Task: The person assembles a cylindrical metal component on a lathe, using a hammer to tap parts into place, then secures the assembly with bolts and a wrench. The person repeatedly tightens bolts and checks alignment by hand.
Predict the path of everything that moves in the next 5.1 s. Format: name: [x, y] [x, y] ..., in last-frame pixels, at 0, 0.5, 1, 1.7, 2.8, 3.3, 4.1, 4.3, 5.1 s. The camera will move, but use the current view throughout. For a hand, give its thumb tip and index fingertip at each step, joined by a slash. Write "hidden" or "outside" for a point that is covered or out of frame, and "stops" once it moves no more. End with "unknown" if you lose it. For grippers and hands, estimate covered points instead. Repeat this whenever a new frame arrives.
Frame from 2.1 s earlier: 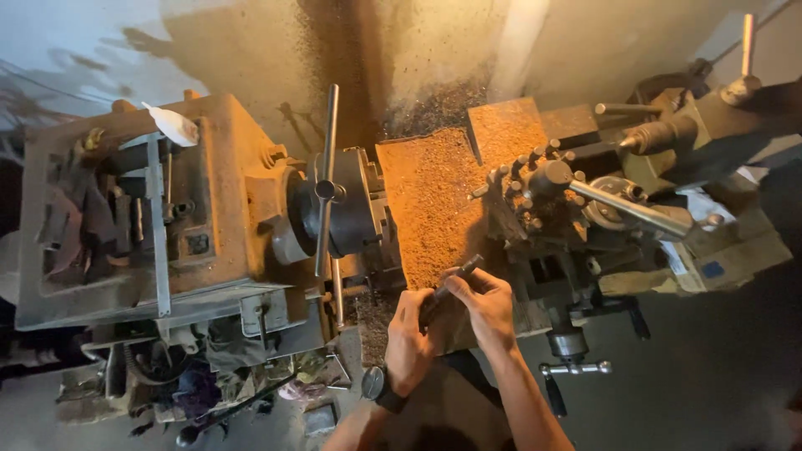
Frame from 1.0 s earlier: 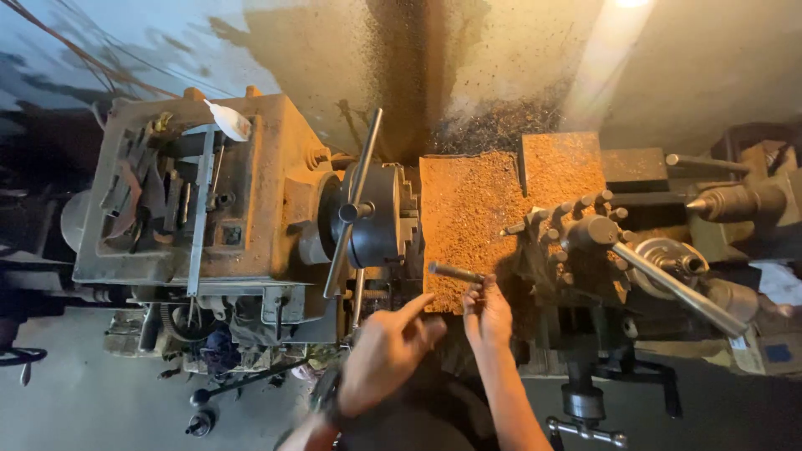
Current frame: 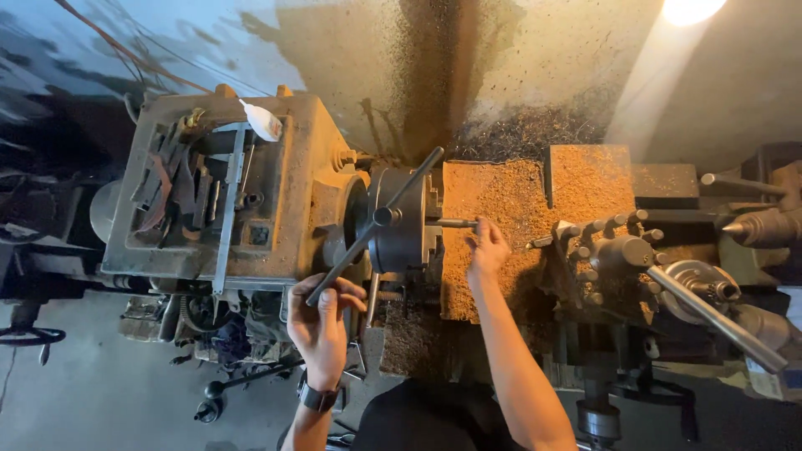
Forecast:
T-handle chuck key: [382, 217] [377, 206] [377, 209] [382, 205] [382, 223] [389, 204] [393, 190] [383, 211] [365, 220]
left hand: [334, 292]/[330, 273] [269, 226]/[302, 216] [484, 263]/[472, 234] [396, 288]/[368, 247] [386, 258]/[361, 198] [385, 206]/[358, 193] [438, 236]/[450, 242] [384, 271]/[374, 251] [381, 289]/[361, 261]
right hand: [485, 220]/[480, 220] [461, 218]/[455, 215] [464, 223]/[458, 222] [390, 231]/[367, 180] [408, 209]/[375, 152] [545, 217]/[560, 201] [469, 223]/[459, 218] stops

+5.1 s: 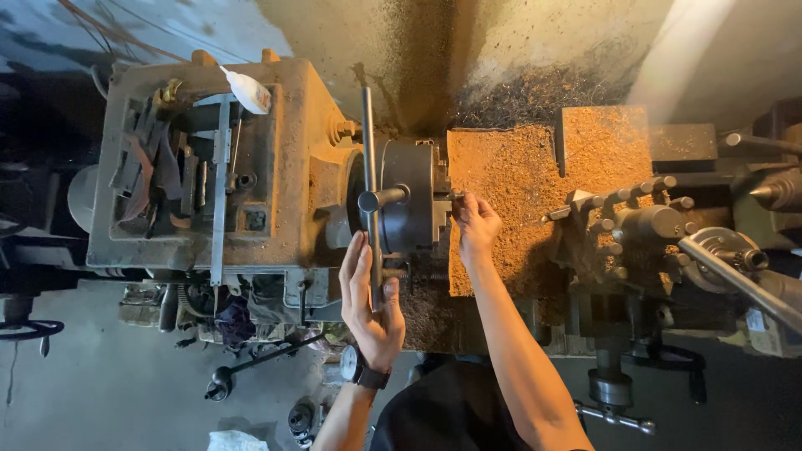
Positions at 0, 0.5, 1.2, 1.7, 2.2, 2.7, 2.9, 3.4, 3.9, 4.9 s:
T-handle chuck key: [368, 200] [375, 197] [390, 189] [395, 170] [495, 325] [498, 330] [496, 331] [495, 332] [496, 330] [484, 249]
left hand: [389, 275]/[366, 247] [373, 280]/[357, 242] [390, 91]/[408, 109] [417, 101]/[421, 119] [339, 290]/[319, 283] [319, 292]/[311, 294] [315, 304]/[297, 293] [385, 307]/[376, 289] [421, 313]/[419, 294] [450, 245]/[418, 192]
right hand: [469, 194]/[464, 194] [472, 195]/[464, 194] [475, 189]/[484, 174] [384, 218]/[399, 169] [470, 314]/[470, 310] [481, 321]/[479, 319] [477, 323]/[475, 321] [478, 325]/[476, 323] [478, 324]/[476, 321] [466, 258]/[471, 256]

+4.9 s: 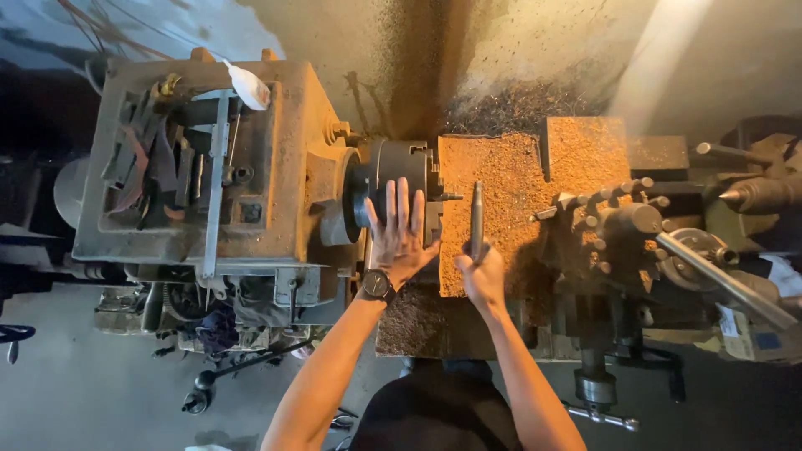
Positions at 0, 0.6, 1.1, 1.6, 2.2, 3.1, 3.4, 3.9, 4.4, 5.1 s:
T-handle chuck key: [476, 248] [468, 236] [473, 281] [464, 313] [468, 322] [469, 319] [471, 256] [467, 207] [473, 296] [462, 322]
left hand: [443, 244]/[414, 190] [443, 233]/[418, 191] [442, 234]/[417, 189] [307, 303]/[280, 300] [308, 306]/[290, 292] [408, 250]/[396, 226] [447, 232]/[434, 187] [443, 222]/[433, 198] [418, 265]/[405, 240] [308, 292]/[298, 298]
right hand: [458, 257]/[463, 254] [466, 217]/[461, 220] [457, 280]/[464, 280] [442, 312]/[447, 310] [447, 322]/[454, 322] [451, 321]/[458, 322] [459, 266]/[463, 267] [455, 216]/[458, 217] [458, 297]/[461, 300] [443, 330]/[448, 328]

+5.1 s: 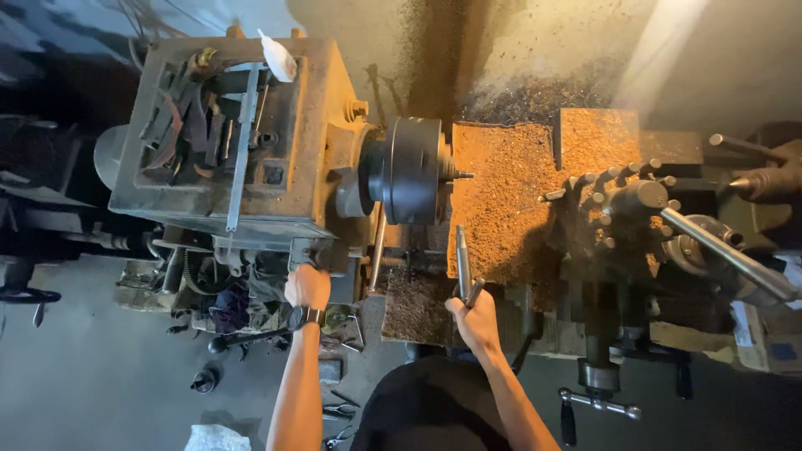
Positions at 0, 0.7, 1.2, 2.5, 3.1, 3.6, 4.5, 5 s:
T-handle chuck key: [469, 296] [474, 301] [477, 302] [391, 194] [398, 109] [389, 168] [393, 246] [396, 256]
left hand: [320, 267]/[311, 272] [384, 273]/[372, 251] [422, 290]/[417, 271] [396, 274]/[375, 243] [366, 157]/[365, 138] [380, 181]/[364, 168] [400, 256]/[397, 258] [454, 326]/[450, 318]
right hand: [449, 303]/[455, 301] [455, 308]/[462, 309] [457, 310]/[464, 309] [419, 225]/[418, 218] [415, 129]/[434, 68] [418, 152]/[422, 112] [481, 342]/[478, 342] [561, 355]/[564, 353]

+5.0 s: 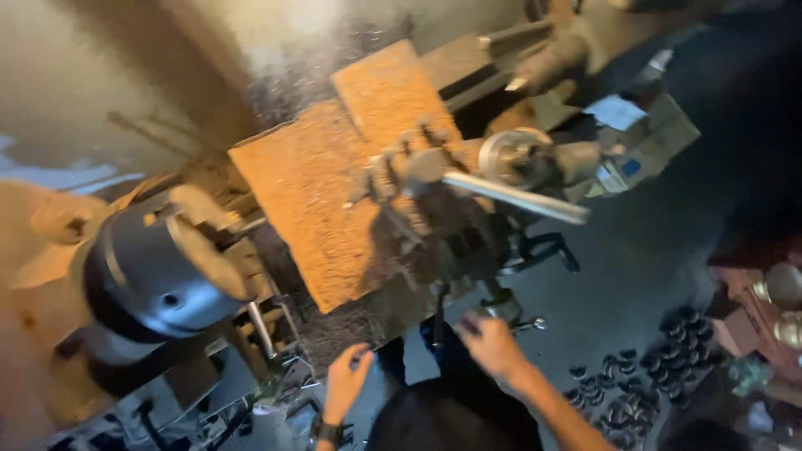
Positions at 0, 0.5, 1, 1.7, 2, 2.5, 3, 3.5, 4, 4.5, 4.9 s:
thick brass cylinder: hidden hidden [459, 332] [345, 412] [351, 412] [363, 404] [369, 403] [369, 398] [303, 243] [277, 197] [263, 181]
small black switch lever: [158, 420] [158, 420] [158, 420] [167, 402] [161, 403] [147, 437] stops
left hand: [366, 348]/[360, 339] [463, 337]/[453, 321] [203, 416]/[180, 434] [187, 395]/[181, 410] [195, 407]/[161, 410] [263, 411]/[245, 392] [290, 405]/[278, 382] [289, 385]/[277, 364] [234, 289]/[199, 257] [229, 298]/[202, 257] [227, 294]/[202, 258]
right hand: [463, 324]/[465, 319] [523, 210]/[513, 191] [442, 331]/[444, 320] [322, 419]/[328, 408] [329, 418]/[335, 411] [339, 409]/[346, 402] [344, 407]/[350, 400] [344, 403]/[349, 397] [309, 266]/[289, 234] [302, 196]/[262, 180] [284, 205]/[249, 175]

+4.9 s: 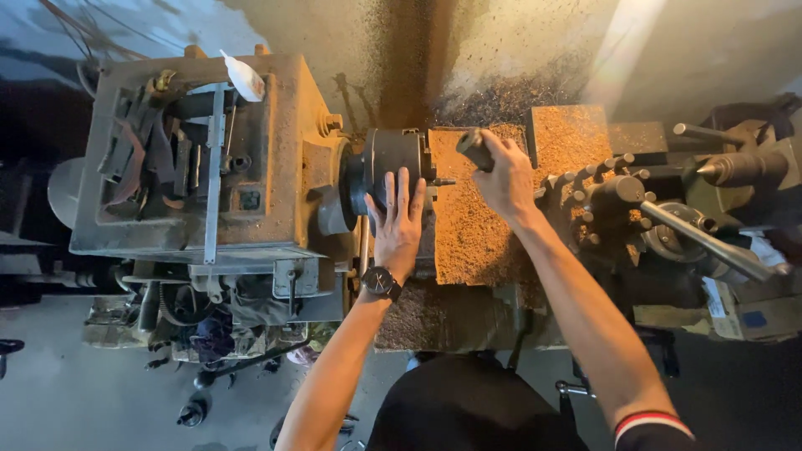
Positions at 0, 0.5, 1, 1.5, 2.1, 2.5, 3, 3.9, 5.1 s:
thick brass cylinder: [477, 150] [460, 288] [458, 307] [459, 315] [634, 310] hidden hidden hidden hidden
round metal pulley with hub: [679, 232] [679, 232] [679, 232] [679, 232] [679, 232] [679, 232] [689, 227] [675, 236] [461, 239]
left hand: [404, 218]/[419, 179] [296, 294]/[278, 297] [310, 293]/[289, 281] [347, 298]/[332, 285] [546, 367]/[544, 352] [583, 355]/[576, 347] [657, 343]/[654, 328] [665, 372]/[636, 290] [418, 189]/[401, 154]
right hand: [479, 175]/[472, 142] [450, 296]/[452, 264] [446, 316]/[446, 289] [451, 326]/[449, 294] [628, 323]/[631, 298] [647, 301]/[641, 276] [703, 223]/[715, 225] [684, 233]/[695, 231] [471, 242]/[453, 232]

